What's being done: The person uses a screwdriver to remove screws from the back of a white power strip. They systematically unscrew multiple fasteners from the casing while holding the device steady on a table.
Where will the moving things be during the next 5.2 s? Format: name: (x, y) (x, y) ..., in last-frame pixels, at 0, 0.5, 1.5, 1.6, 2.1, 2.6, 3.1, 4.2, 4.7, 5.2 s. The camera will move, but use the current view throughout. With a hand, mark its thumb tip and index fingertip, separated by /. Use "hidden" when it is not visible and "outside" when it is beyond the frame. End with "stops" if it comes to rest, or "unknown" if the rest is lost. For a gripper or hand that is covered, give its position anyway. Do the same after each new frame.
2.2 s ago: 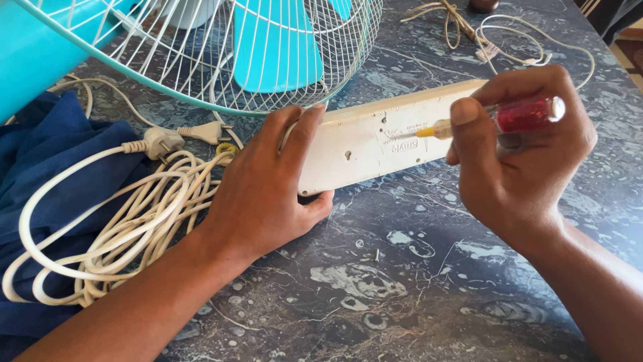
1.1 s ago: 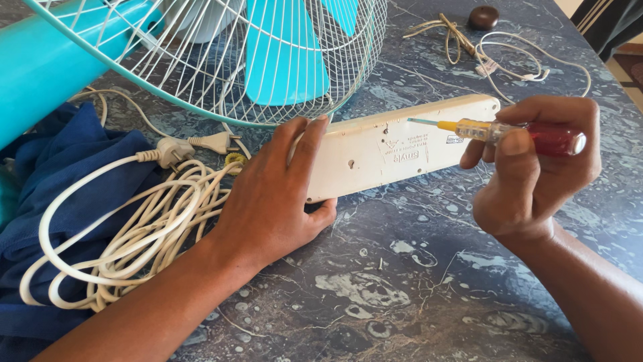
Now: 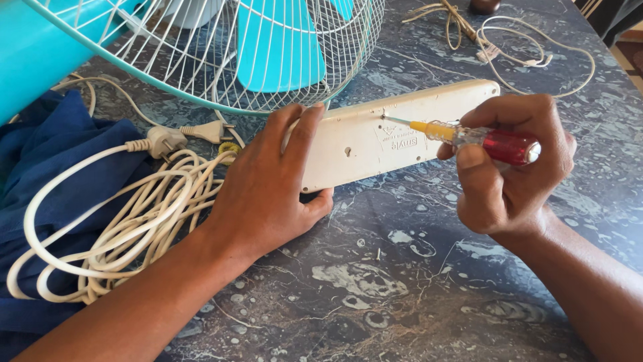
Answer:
red and yellow screwdriver: (462, 136) (451, 131) (452, 170) (454, 168) (455, 172) (465, 168) (464, 164) (453, 167) (452, 163) (459, 159)
right hand: (472, 137)/(481, 115) (452, 140)/(451, 118) (456, 182)/(444, 172) (456, 173)/(448, 169) (458, 172)/(466, 159) (466, 168)/(474, 157) (466, 158)/(480, 155) (452, 160)/(469, 172) (442, 172)/(454, 150) (463, 158)/(473, 157)

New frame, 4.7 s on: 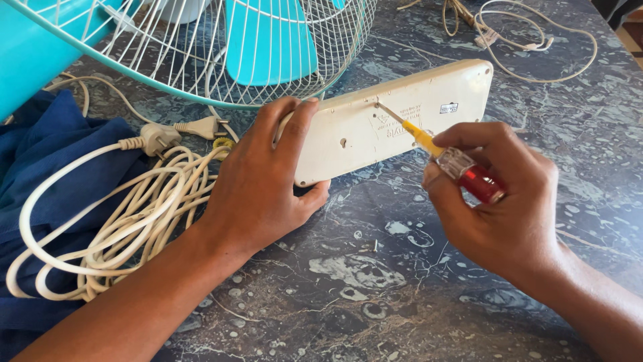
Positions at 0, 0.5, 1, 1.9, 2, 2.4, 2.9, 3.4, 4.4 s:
white power strip: (384, 123) (386, 123) (386, 123) (384, 145) (385, 145) (377, 113) (374, 112) (349, 121) (360, 129)
red and yellow screwdriver: (445, 156) (453, 152) (451, 156) (470, 101) (472, 100) (549, 81) (497, 124) (475, 138) (445, 170)
small metal screw: (378, 105) (379, 106) (379, 107) (371, 155) (370, 160) (367, 181) stops
small metal screw: (414, 145) (415, 145) (415, 144) (409, 135) (408, 134) (406, 130) (404, 132) (385, 131) (388, 151)
left hand: (325, 181)/(311, 101) (327, 181)/(313, 102) (328, 180)/(314, 101) (308, 158)/(326, 153) (308, 162)/(326, 153) (315, 149)/(308, 102) (326, 181)/(307, 104) (295, 192)/(265, 126) (285, 190)/(275, 105)
right hand: (436, 165)/(447, 142) (457, 150)/(467, 149) (452, 172)/(446, 161) (437, 145)/(429, 119) (437, 147)/(433, 123) (495, 110)/(510, 96) (498, 119)/(503, 110) (489, 131)/(488, 123) (452, 175)/(454, 153)

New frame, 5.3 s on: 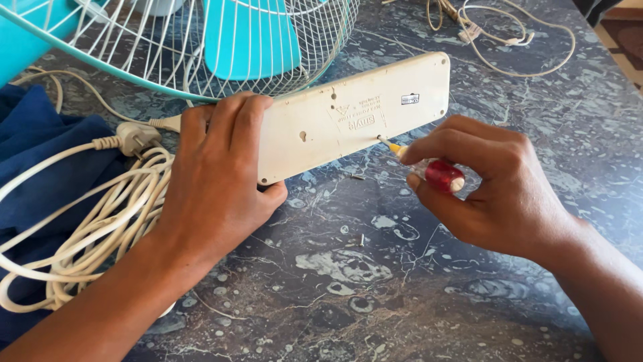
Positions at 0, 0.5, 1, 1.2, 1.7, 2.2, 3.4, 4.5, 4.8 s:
red and yellow screwdriver: (418, 164) (437, 154) (442, 150) (444, 144) (442, 144) (432, 162) (434, 155) (443, 151) (441, 153)
right hand: (420, 178)/(415, 162) (432, 161)/(435, 150) (431, 154)/(439, 140) (436, 160)/(442, 141) (436, 158)/(438, 139) (429, 149)/(433, 152) (423, 165)/(434, 161) (446, 143)/(457, 160) (442, 159)/(469, 169)

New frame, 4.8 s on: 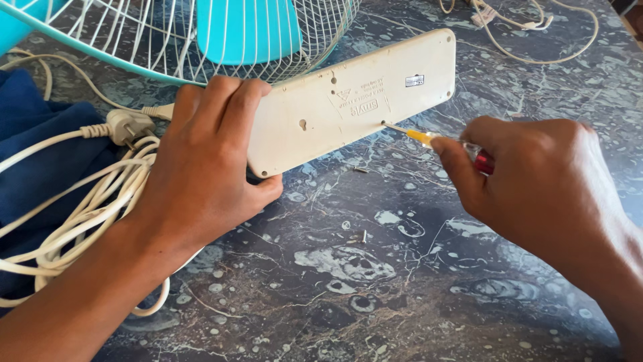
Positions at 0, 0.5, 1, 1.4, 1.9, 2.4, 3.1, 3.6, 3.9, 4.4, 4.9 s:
red and yellow screwdriver: (442, 144) (441, 137) (444, 137) (425, 148) (441, 143) (443, 136) (437, 132) (443, 136) (447, 124) (446, 120) (454, 128)
small metal screw: (384, 123) (377, 121) (383, 122) (373, 119) (377, 119) (376, 121) (372, 117) (378, 124) (375, 123) (377, 124) (383, 127)
right hand: (443, 150)/(471, 161) (435, 158)/(448, 130) (450, 139)/(473, 149) (413, 158)/(443, 157) (431, 153)/(454, 150) (427, 155)/(432, 135) (429, 148)/(430, 139) (456, 129)/(482, 151) (441, 138)/(450, 111) (459, 134)/(453, 119) (477, 123)/(489, 136)

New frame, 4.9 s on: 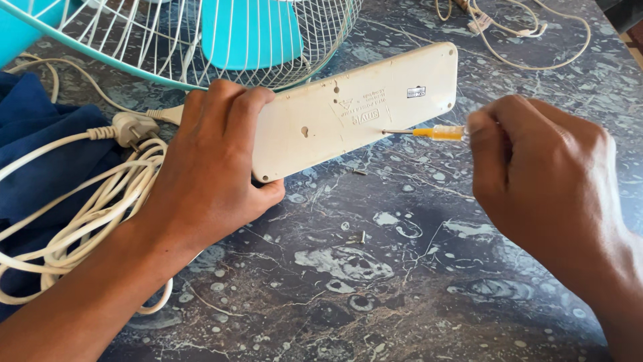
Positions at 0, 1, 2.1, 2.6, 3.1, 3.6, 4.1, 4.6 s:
right hand: (477, 128)/(488, 141) (457, 154)/(462, 142) (474, 128)/(486, 118) (472, 138)/(490, 115) (462, 135)/(480, 113) (453, 151)/(456, 133) (470, 137)/(479, 126) (460, 143)/(476, 109)

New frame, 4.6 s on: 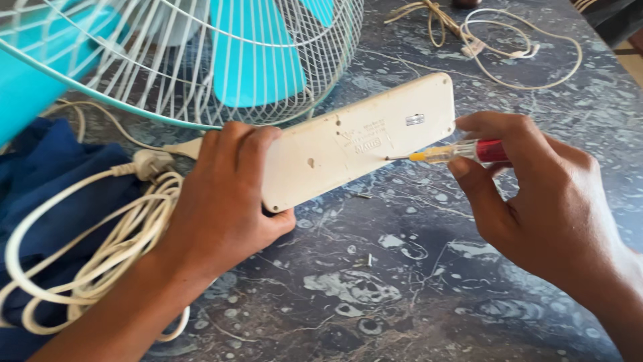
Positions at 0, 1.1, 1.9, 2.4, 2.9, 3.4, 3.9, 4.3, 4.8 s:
red and yellow screwdriver: (454, 152) (454, 157) (453, 160) (448, 166) (452, 160) (453, 159) (458, 163) (457, 152) (454, 156)
right hand: (454, 163)/(468, 130) (470, 156)/(470, 131) (468, 159)/(479, 136) (449, 169)/(464, 146) (454, 171)/(469, 145) (461, 167)/(466, 153) (471, 157)/(481, 156) (461, 161)/(465, 146) (472, 149)/(477, 146)

